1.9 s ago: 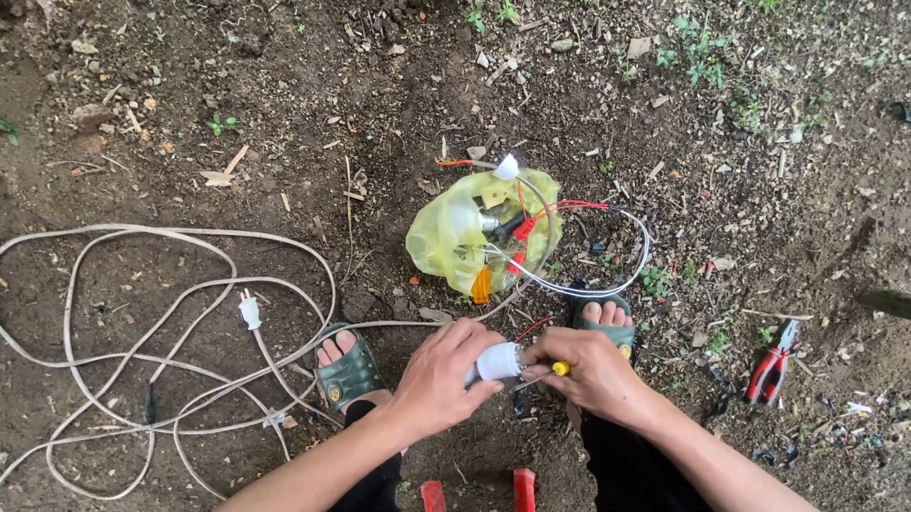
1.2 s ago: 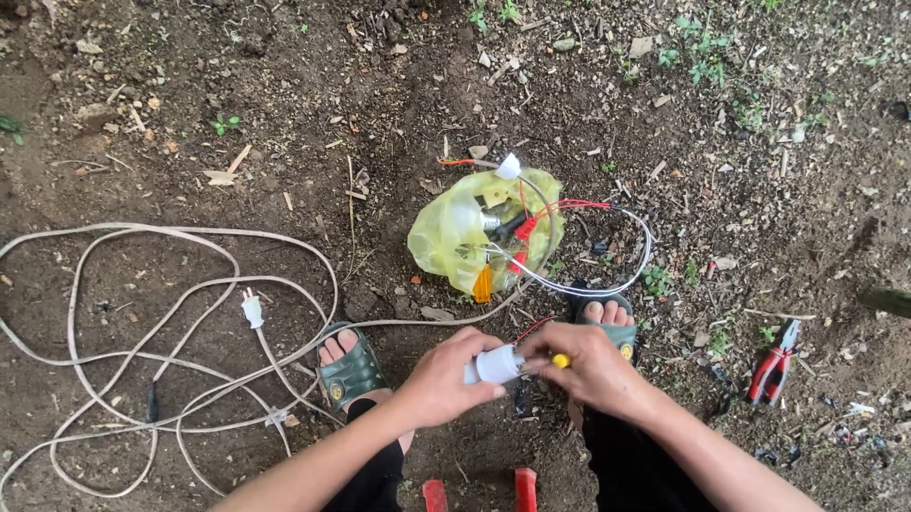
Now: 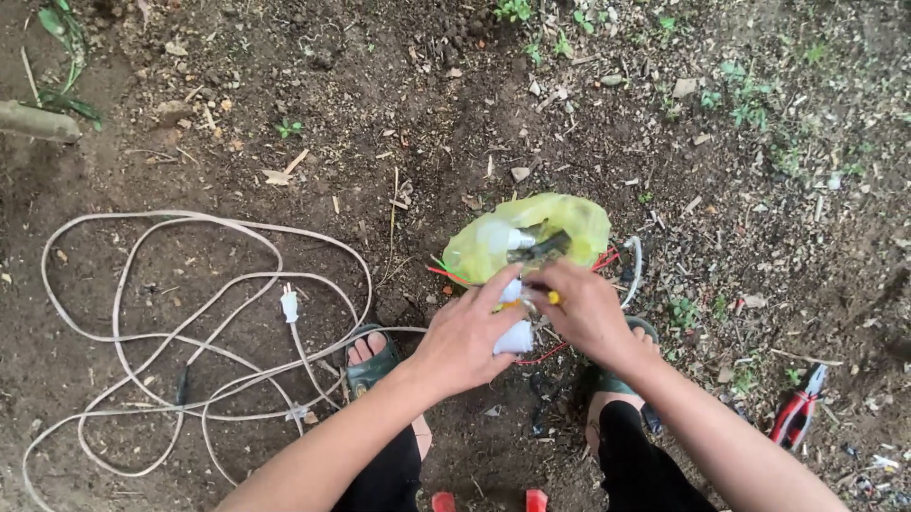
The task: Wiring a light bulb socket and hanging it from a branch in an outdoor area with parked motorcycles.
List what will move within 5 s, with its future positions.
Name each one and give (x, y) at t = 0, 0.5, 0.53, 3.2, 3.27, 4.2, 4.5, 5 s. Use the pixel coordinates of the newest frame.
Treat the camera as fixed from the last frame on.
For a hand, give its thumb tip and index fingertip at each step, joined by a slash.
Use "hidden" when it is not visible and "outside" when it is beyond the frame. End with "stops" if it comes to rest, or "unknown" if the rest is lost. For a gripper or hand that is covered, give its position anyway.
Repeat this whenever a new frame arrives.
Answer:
white light bulb with socket: (512, 337) (393, 309) (391, 315) hidden hidden hidden hidden hidden
yellow-handled screwdriver: (552, 297) (618, 255) (621, 254) hidden hidden hidden hidden hidden
white socket cap: (511, 292) (373, 284) (370, 291) hidden hidden hidden hidden hidden
left hand: (508, 356)/(524, 314) (405, 329)/(398, 296) (408, 337)/(398, 302) unknown
right hand: (534, 299)/(528, 282) (591, 261)/(596, 240) (595, 259)/(600, 235) unknown

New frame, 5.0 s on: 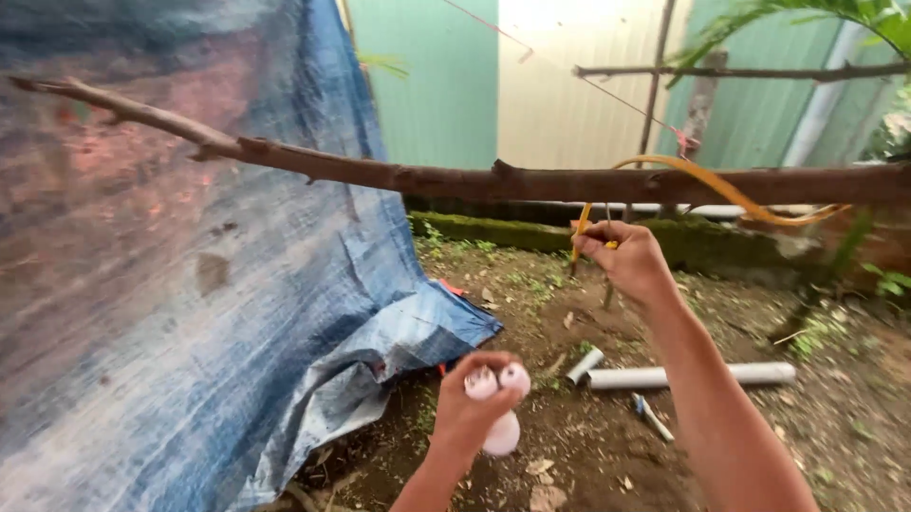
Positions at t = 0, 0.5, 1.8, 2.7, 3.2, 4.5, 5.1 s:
white light bulb with socket: (491, 412) (535, 373) (548, 376) (553, 367) (569, 378) (566, 347) (582, 341)
yellow-handled screwdriver: (611, 239) (616, 298) (610, 311) (613, 312) (630, 311) (655, 327) (663, 337)
white socket cap: (514, 380) (560, 359) (574, 366) (574, 350) (598, 364) (587, 322) (620, 316)
yellow electrical cable: (626, 165) (607, 219) (623, 228) (623, 230) (640, 224) (616, 230) (640, 240)
left hand: (521, 393)/(511, 363) (572, 368)/(557, 329) (590, 371)/(575, 325) (589, 354)/(570, 310) (601, 364)/(586, 314) (597, 318)/(569, 276) (631, 350)/(608, 264)
right hand: (575, 247)/(575, 237) (579, 315)/(576, 304) (586, 328)/(581, 318) (578, 341)/(580, 329) (595, 346)/(590, 337) (616, 326)/(611, 325) (612, 352)/(604, 319)

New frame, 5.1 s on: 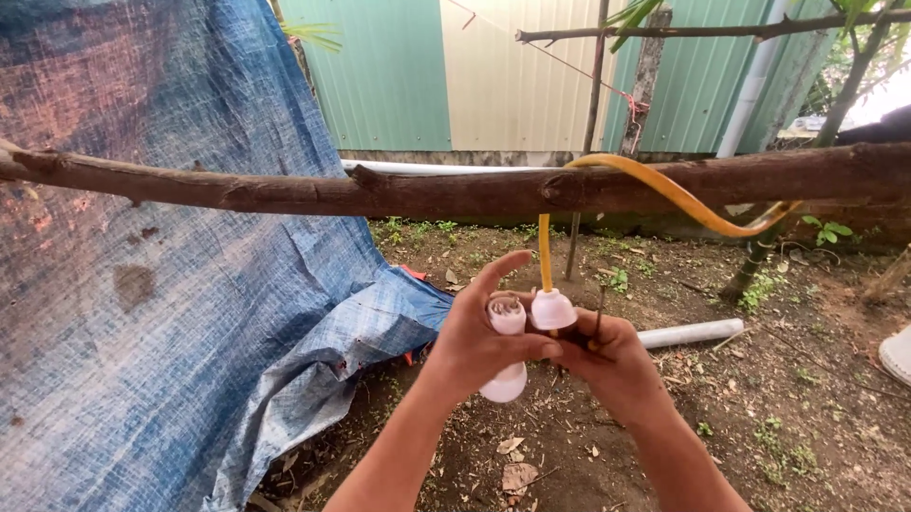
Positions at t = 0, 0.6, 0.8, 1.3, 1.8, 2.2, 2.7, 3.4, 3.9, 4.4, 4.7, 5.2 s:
white light bulb with socket: (504, 348) (508, 345) (504, 334) (477, 394) (460, 448) (462, 439) (462, 438) (470, 467) (470, 481) (454, 437) (492, 462) (466, 409)
yellow-handled screwdriver: (596, 330) (584, 349) (579, 369) (584, 389) (562, 386) (576, 349) (552, 347) (538, 457) (532, 457) (532, 436) (537, 413) (530, 416)
white socket cap: (552, 310) (554, 304) (545, 281) (534, 335) (534, 335) (528, 331) (512, 323) (508, 358) (511, 356) hidden hidden hidden
yellow electrical cable: (544, 239) (551, 235) (542, 231) (544, 243) (547, 247) (532, 248) (516, 250) (528, 250) (541, 251) (562, 247) stops
left hand: (555, 356)/(531, 257) (561, 331)/(536, 248) (547, 311)/(527, 231) (504, 398)/(493, 338) (509, 440)/(490, 431) (513, 422)/(505, 424) (511, 417)/(503, 423) (510, 433)/(503, 434) (491, 436)/(491, 440) (490, 422)/(478, 413) (486, 466)/(434, 373) (491, 410)/(410, 367)
right hand: (544, 351)/(535, 315) (537, 363)/(534, 346) (535, 381)/(542, 382) (535, 417)/(529, 393) (507, 405)/(509, 377) (522, 365)/(507, 347) (511, 344)/(494, 337) (526, 399)/(500, 404) (510, 404)/(499, 403) (495, 403)/(498, 391) (499, 385)/(501, 376) (489, 388)/(493, 380)

